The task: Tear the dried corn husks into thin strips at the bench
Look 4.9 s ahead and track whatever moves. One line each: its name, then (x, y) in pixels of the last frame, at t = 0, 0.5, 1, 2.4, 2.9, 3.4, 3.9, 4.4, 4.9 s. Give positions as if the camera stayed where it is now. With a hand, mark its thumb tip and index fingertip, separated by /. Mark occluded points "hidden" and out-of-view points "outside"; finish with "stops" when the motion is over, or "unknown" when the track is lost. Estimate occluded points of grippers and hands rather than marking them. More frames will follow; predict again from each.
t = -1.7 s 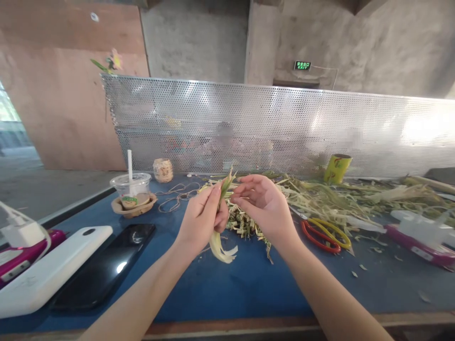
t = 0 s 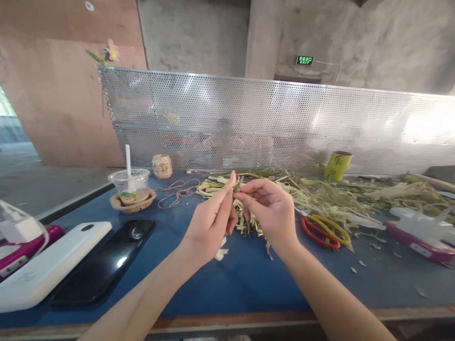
pale green corn husk bunch: (230, 208) (235, 195) (236, 196) (232, 213) (214, 238) (208, 241) (209, 240) (211, 239) (215, 245)
left hand: (231, 197)/(234, 174) (235, 206)/(235, 175) (237, 210)/(241, 176) (237, 202)/(245, 192) (235, 204)/(240, 221) (232, 204)/(244, 219) (232, 202)/(242, 220) (233, 201)/(241, 221) (233, 200)/(244, 220)
right hand: (237, 195)/(243, 193) (242, 194)/(240, 193) (240, 193)/(247, 188) (244, 197)/(245, 183) (244, 202)/(245, 170) (242, 208)/(236, 183) (245, 205)/(242, 179) (241, 207)/(235, 185) (239, 203)/(226, 203)

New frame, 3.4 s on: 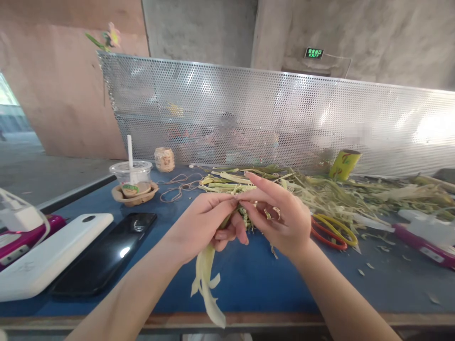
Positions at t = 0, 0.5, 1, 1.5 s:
right hand: (249, 205)/(247, 177) (253, 202)/(252, 174) (249, 204)/(244, 179) (247, 200)/(234, 199)

